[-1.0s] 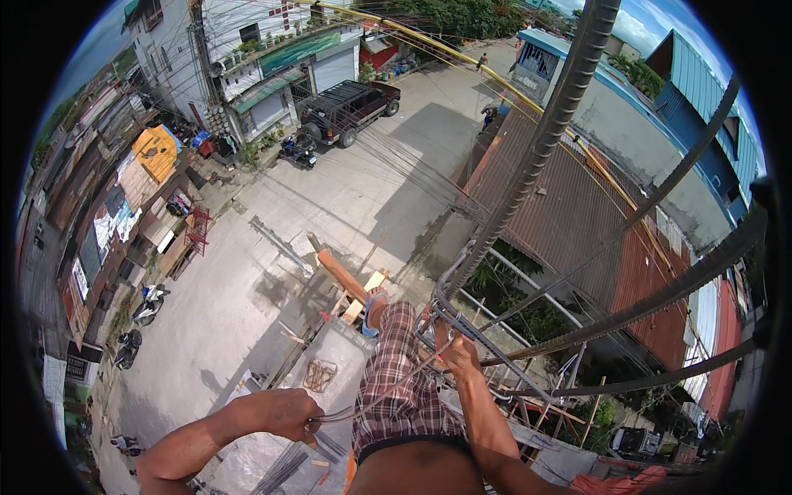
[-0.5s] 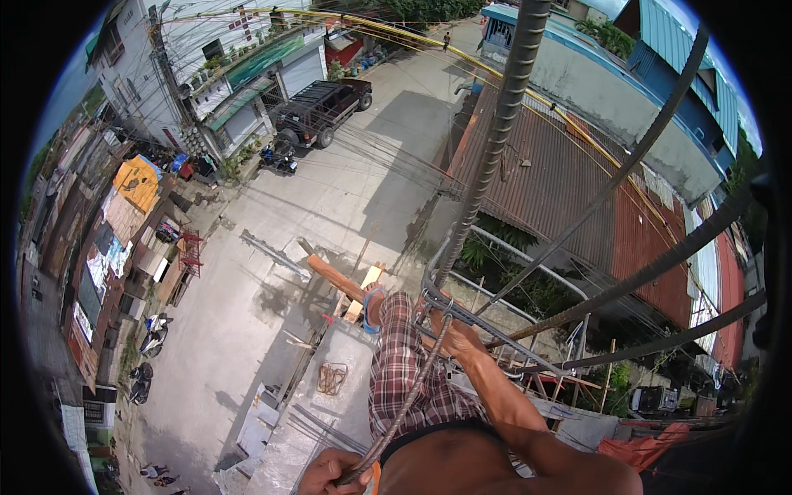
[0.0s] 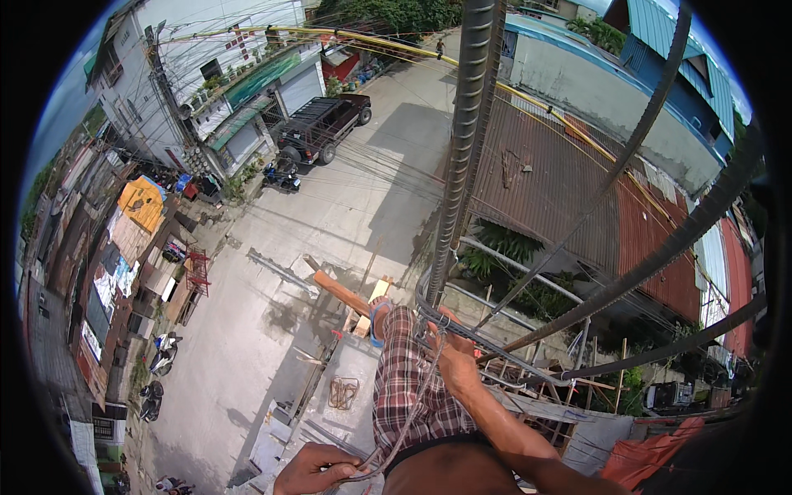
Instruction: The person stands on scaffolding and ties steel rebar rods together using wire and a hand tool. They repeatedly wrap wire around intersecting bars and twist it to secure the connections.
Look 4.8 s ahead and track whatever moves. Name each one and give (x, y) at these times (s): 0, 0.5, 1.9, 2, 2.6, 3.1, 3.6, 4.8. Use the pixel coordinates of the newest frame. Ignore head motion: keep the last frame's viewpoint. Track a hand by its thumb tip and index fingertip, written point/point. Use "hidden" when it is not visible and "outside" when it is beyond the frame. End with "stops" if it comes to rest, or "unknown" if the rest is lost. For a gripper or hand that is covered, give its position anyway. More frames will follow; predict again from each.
metal rebar-tying hook tool with loop handle: (410, 417) (426, 414) (471, 415) (482, 427) (410, 450) (346, 386) (327, 358) (392, 414)
left hand: (365, 474)/(374, 465) (444, 233)/(439, 187) (437, 266)/(410, 267) (432, 287)/(411, 280) (435, 287)/(428, 290) (388, 376)/(377, 319) (279, 363)/(247, 345) (379, 452)/(370, 455)
right hand: (440, 340)/(439, 317) (408, 439)/(398, 445) (495, 476)/(463, 479) outside/(453, 489) outside (289, 445)/(297, 447) (289, 436)/(283, 396) (562, 290)/(559, 281)

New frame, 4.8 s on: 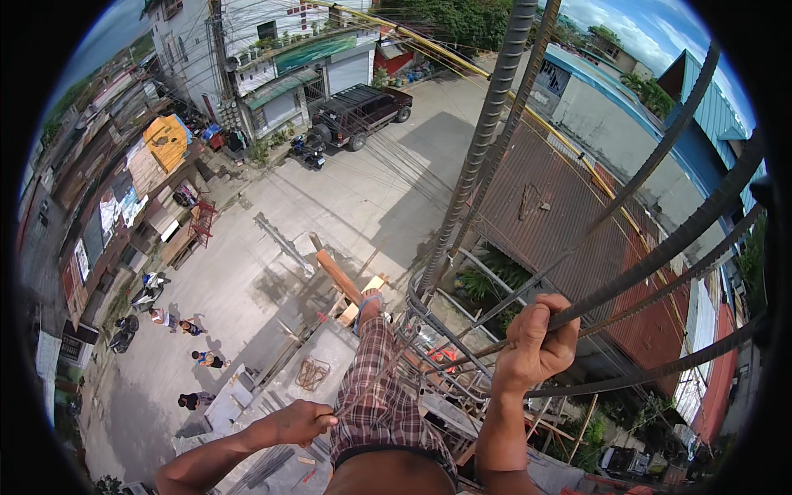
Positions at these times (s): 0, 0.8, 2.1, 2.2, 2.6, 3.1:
metal rebar-tying hook tool with loop handle: (361, 394) (349, 344) (334, 389) (321, 362) (364, 398) (334, 326)
left hand: (340, 426)/(329, 428) (317, 367)/(316, 367) (334, 409)/(324, 389) (317, 377)/(301, 365) (367, 412)/(348, 422) (288, 332)/(280, 329)
right hand: (542, 308)/(542, 301) (562, 292)/(556, 292) (542, 283)/(549, 279) (543, 283)/(546, 281) (535, 298)/(542, 295) (540, 300)/(546, 295)

